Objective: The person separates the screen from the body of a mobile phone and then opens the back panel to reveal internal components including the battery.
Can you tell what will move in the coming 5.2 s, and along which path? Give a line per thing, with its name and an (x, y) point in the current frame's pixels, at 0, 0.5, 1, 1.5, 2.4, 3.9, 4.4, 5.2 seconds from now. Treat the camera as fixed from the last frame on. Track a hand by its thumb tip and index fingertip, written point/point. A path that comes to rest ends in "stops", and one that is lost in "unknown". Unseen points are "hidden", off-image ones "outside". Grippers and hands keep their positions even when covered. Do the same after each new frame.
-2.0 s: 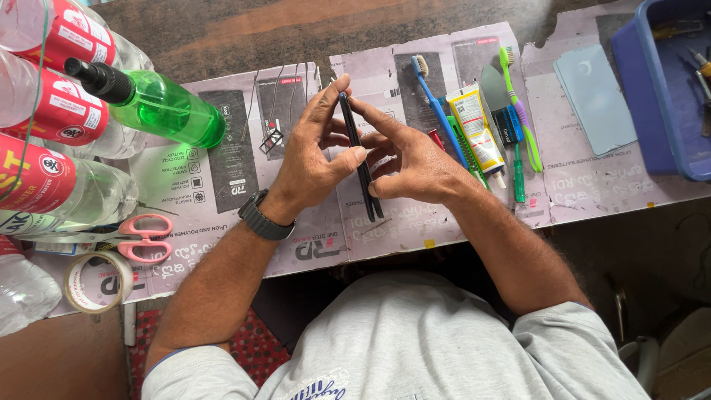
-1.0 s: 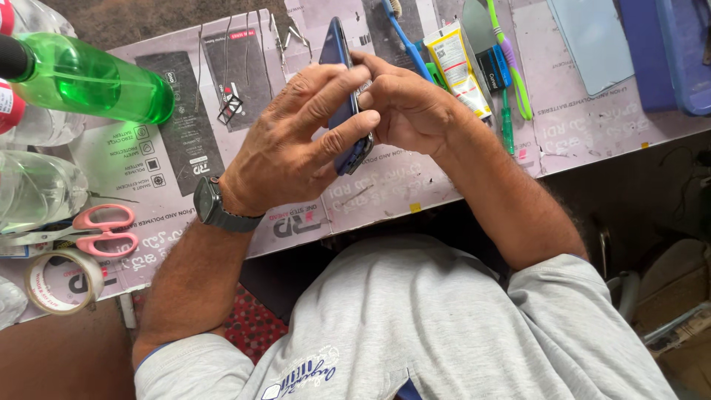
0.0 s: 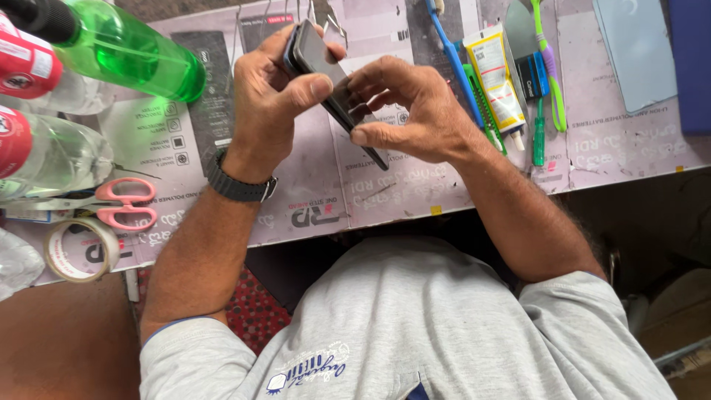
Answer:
phone body with battery: (333, 91) (344, 98) (353, 93) (350, 98) (346, 101) (381, 49) (349, 95) (377, 78)
dark blue phone back cover: (324, 94) (336, 102) (348, 100) (345, 100) (339, 106) (366, 48) (338, 95) (366, 84)
left hand: (323, 85)/(324, 35) (322, 76)/(329, 41) (316, 44)/(328, 61) (314, 42)/(324, 63) (308, 64)/(329, 34) (359, 128)/(369, 65) (360, 149)/(352, 42) (353, 180)/(363, 67)
right hand: (352, 140)/(349, 89) (359, 130)/(349, 65) (371, 109)/(342, 73) (366, 102)/(342, 77) (357, 115)/(342, 64) (374, 79)/outside (353, 142)/(367, 19) (389, 113)/(365, 36)

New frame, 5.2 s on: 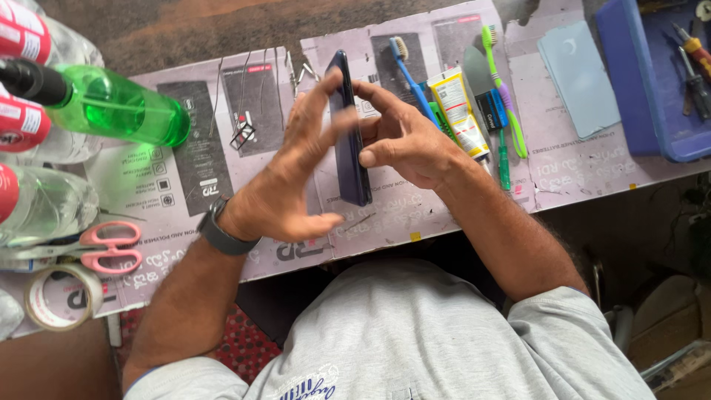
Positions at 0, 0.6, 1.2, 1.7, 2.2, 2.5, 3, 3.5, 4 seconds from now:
phone body with battery: (355, 128) (330, 142) (332, 146) (357, 149) (300, 108) (298, 115) (305, 118) (337, 137) (360, 96)
dark blue phone back cover: (345, 133) (325, 142) (328, 146) (345, 154) (297, 111) (295, 118) (302, 121) (332, 150) (350, 106)
left hand: (338, 220)/(343, 126) (339, 159)/(309, 67) (310, 148)/(306, 65) (355, 199)/(386, 146) (271, 79)/(288, 62) (263, 75)/(275, 73) (274, 80)/(283, 77) (309, 101)/(325, 108) (342, 167)/(340, 164)
right hand: (368, 158)/(343, 88) (337, 185)/(328, 86) (344, 189)/(332, 95) (366, 127)/(333, 116) (345, 185)/(328, 127) (346, 186)/(323, 133) (349, 162)/(324, 131) (341, 154)/(332, 87) (358, 115)/(363, 49)

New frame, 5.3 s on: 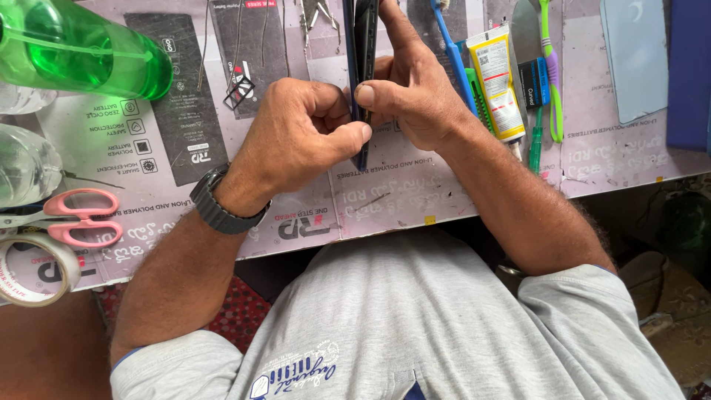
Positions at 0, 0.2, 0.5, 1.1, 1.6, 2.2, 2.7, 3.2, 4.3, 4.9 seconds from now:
phone body with battery: (366, 61) (361, 63) (366, 61) (360, 77) (355, 78) (368, 69) (379, 46) (371, 46) (381, 48) (379, 50)
dark blue phone back cover: (353, 72) (349, 74) (356, 71) (349, 94) (344, 95) (355, 74) (366, 45) (360, 45) (357, 40) (356, 37)
left hand: (358, 131)/(348, 137) (357, 133)/(344, 141) (372, 131)/(361, 125) (389, 155)/(400, 133) (386, 157)/(387, 144) (370, 149)/(383, 132) (365, 137)/(376, 118) (345, 131)/(354, 96) (343, 119)/(356, 93) (348, 114)/(365, 74)
right hand: (362, 93)/outside (360, 95)/outside (375, 89)/(361, 9) (374, 93)/(335, 47) (369, 98)/(338, 47) (374, 90)/(348, 23) (373, 83)/outside (361, 85)/outside (357, 77)/(403, 9) (363, 75)/outside

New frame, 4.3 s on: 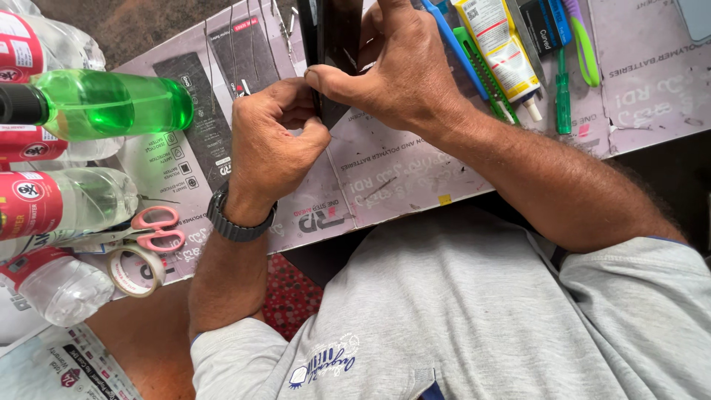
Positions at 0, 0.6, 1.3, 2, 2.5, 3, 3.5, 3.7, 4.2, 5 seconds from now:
phone body with battery: (337, 39) (333, 42) (336, 19) (344, 30) (340, 42) (339, 40) (330, 44) (331, 53) (376, 72) (342, 118)
dark blue phone back cover: (310, 39) (306, 37) (322, 21) (281, 33) (281, 23) (263, 14) (248, 11) (245, 19) (263, 28) (290, 20)
left hand: (316, 120)/(325, 92) (317, 114)/(323, 71) (316, 155)/(309, 74) (270, 157)/(280, 59) (267, 162)/(280, 71) (230, 144)/(270, 60) (221, 108)/(263, 69) (205, 92)/(237, 68) (219, 69)/(225, 48) outside
right hand: (323, 75)/outside (328, 71)/outside (325, 54)/outside (348, 59)/outside (337, 74)/outside (333, 73)/outside (329, 75)/outside (340, 73)/outside (402, 22)/(346, 15) (352, 98)/(355, 22)

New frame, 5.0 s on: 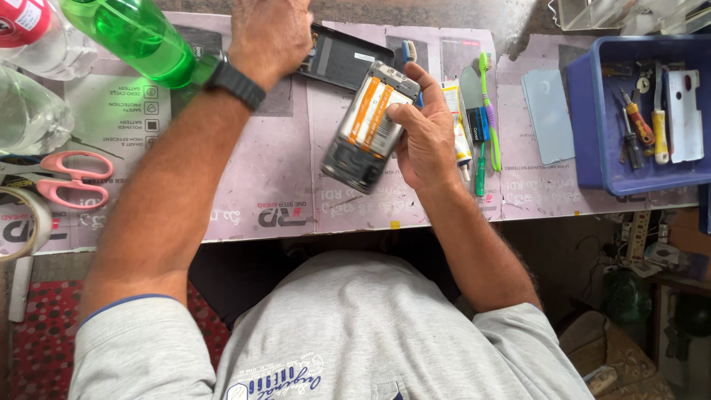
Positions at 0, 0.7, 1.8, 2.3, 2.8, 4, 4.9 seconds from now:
phone body with battery: (372, 124) (312, 178) (304, 205) (314, 207) (309, 205) (349, 177) (350, 143)
dark blue phone back cover: (339, 58) (335, 64) (323, 49) (341, 51) (336, 50) (240, 89) (240, 89)
left hand: (311, 15)/(307, 5) (301, 194)/(320, 162) (292, 221)/(312, 197) (295, 216)/(319, 195) (295, 218)/(320, 194) (334, 179)/(356, 159) (279, 88)/(261, 73)
right hand: (393, 109)/(406, 70) (364, 87)/(370, 42) (290, 67)/(303, 40) (257, 105)/(259, 97) (360, 59)/(364, 43) (454, 119)/(457, 94) (347, 187)/(380, 129)

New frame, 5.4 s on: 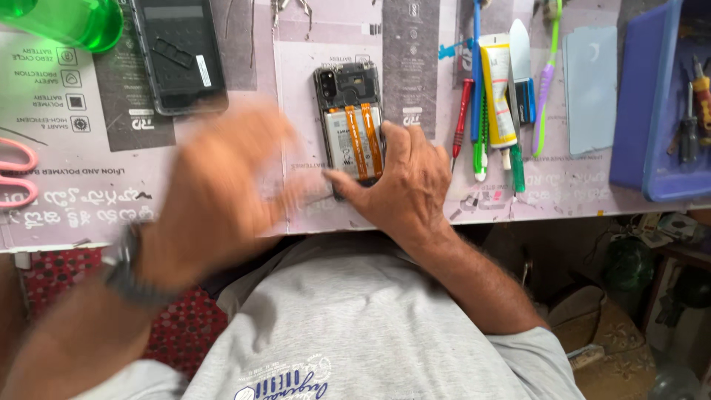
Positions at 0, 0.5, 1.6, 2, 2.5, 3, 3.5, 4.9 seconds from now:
dark blue phone back cover: (180, 47) (180, 47) (180, 47) (180, 47) (180, 47) (180, 47) (198, 14) (461, 62)
left hand: (317, 191)/(294, 154) (341, 228)/(328, 234) (329, 223)/(322, 219) (341, 249)/(330, 228) (367, 111)/(324, 52) (338, 87)/(330, 61) (264, 74)/(170, 10) (375, 72)/(339, 36)
right hand: (333, 173)/(386, 127) (349, 150)/(380, 124) (371, 161)/(393, 145) (383, 143)/(387, 139) (492, 116)/(516, 100) (417, 129)/(434, 110) (321, 171)/(357, 109) (370, 143)/(374, 112)

